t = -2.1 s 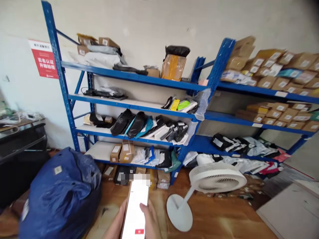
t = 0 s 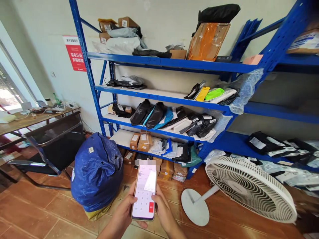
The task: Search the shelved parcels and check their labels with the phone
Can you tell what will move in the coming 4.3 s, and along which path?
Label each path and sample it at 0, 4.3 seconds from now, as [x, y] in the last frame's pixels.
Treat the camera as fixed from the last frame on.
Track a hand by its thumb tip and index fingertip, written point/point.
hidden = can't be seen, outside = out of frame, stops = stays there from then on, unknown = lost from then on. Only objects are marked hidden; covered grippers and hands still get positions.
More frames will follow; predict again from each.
left hand: [139, 197]/[140, 177] [174, 115]/[174, 114]

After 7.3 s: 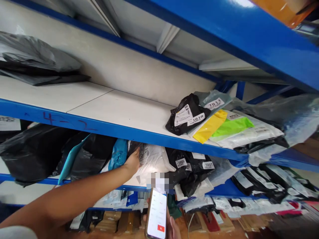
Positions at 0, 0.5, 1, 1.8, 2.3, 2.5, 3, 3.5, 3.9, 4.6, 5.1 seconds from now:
smartphone: [158, 211] [140, 166] [137, 164] [136, 165] [138, 168] [139, 168] [153, 180] [153, 180] [153, 179] [149, 182] [148, 183]
dark plastic mailer: [137, 150] [123, 150] [120, 152] [121, 151] [120, 150] [121, 150] [123, 150] [124, 151] [125, 152] [135, 157] [136, 157]
left hand: [137, 164]/[140, 159] [125, 162]/[131, 152] [123, 161]/[130, 152] [124, 160]/[130, 152] [125, 161]/[130, 152] [126, 161]/[131, 152] [123, 162]/[130, 153] [124, 162]/[130, 153] [125, 162]/[131, 154] [136, 164]/[143, 158] [136, 164]/[143, 160]
right hand: [171, 213]/[155, 200] [145, 161]/[142, 159] [142, 157]/[138, 156] [137, 169]/[141, 157] [135, 182]/[142, 160] [137, 181]/[144, 160] [150, 188]/[161, 170] [150, 184]/[160, 171] [147, 187]/[161, 171] [152, 188]/[158, 176] [143, 184]/[156, 173]

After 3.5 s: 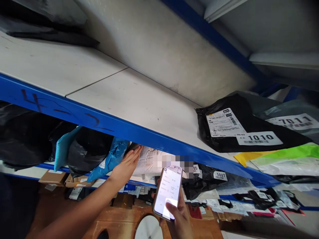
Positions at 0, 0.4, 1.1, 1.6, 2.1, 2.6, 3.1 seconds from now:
smartphone: [168, 191] [167, 190] [164, 193] [162, 193] [159, 193] [160, 195] [159, 192]
dark plastic mailer: [134, 147] [134, 149] [143, 154] stops
left hand: [133, 161]/[141, 151] [135, 161]/[141, 152] [144, 162]/[151, 156] stops
right hand: [168, 200]/[174, 178] [164, 204]/[175, 179] [170, 205]/[172, 185] [158, 197]/[169, 180] [165, 200]/[168, 183] [164, 193]/[167, 185] [163, 196]/[166, 184]

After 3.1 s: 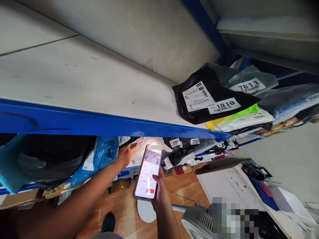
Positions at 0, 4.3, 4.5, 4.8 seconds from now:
smartphone: [149, 172] [147, 178] stops
right hand: [153, 174]/[155, 163] [151, 181]/[155, 165] [150, 181]/[153, 165] [146, 184]/[151, 167]

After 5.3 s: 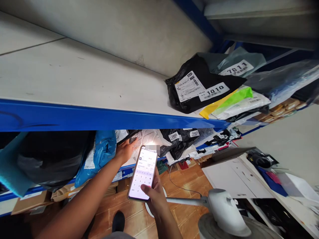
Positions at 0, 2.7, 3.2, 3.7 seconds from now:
smartphone: [143, 173] [150, 166] [150, 169] [150, 169]
right hand: [140, 186]/[148, 163] [162, 166]/[156, 156] [162, 172]/[158, 159] [152, 184]/[155, 157]

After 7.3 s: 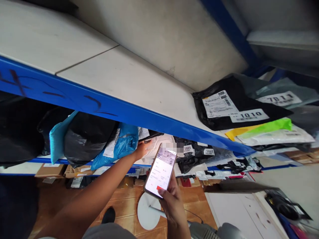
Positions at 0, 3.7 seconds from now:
smartphone: [161, 171] [136, 164]
dark plastic mailer: [149, 137] [153, 147]
left hand: [149, 149]/[152, 141] [124, 154]/[130, 144]
right hand: [159, 189]/[169, 163] [147, 160]/[142, 152]

